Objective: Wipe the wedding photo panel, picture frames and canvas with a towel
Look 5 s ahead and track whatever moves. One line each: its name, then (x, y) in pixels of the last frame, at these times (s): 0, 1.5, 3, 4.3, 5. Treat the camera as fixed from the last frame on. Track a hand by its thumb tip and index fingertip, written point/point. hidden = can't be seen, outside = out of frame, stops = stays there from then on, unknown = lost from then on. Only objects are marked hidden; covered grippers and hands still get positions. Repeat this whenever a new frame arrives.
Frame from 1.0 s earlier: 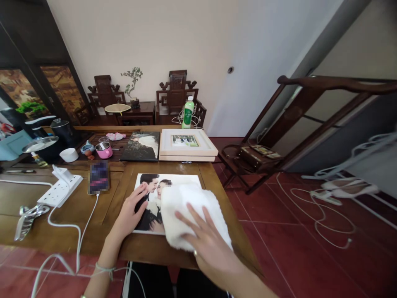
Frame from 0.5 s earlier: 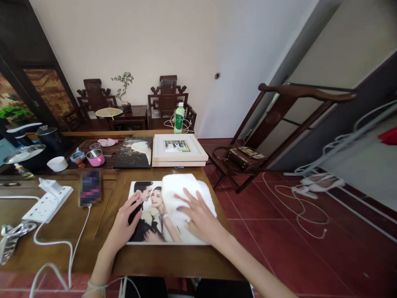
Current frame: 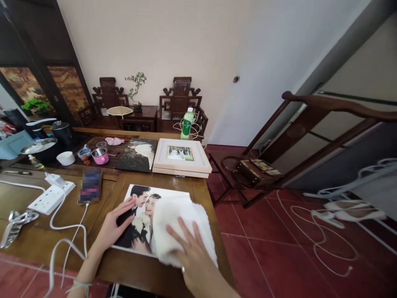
white towel: (183, 229) (180, 202) (169, 242) (180, 212) (176, 191)
right hand: (188, 258)/(170, 256) (181, 220)/(166, 204) (182, 284)/(158, 271) (193, 241)/(172, 227) (187, 213)/(169, 208)

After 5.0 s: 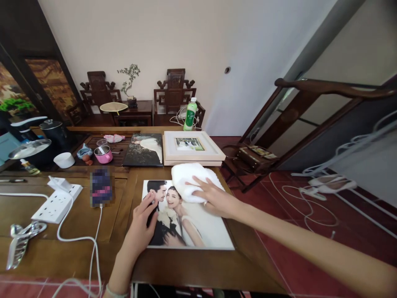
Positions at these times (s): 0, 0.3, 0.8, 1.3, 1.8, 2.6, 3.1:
white towel: (196, 182) (204, 208) (202, 197) (200, 187) (208, 217) (208, 219) (202, 190)
right hand: (212, 203)/(191, 200) (226, 237)/(205, 238) (223, 222)/(208, 228) (214, 211)/(197, 212) (219, 239)/(214, 245) (223, 247)/(210, 249) (211, 214)/(195, 212)

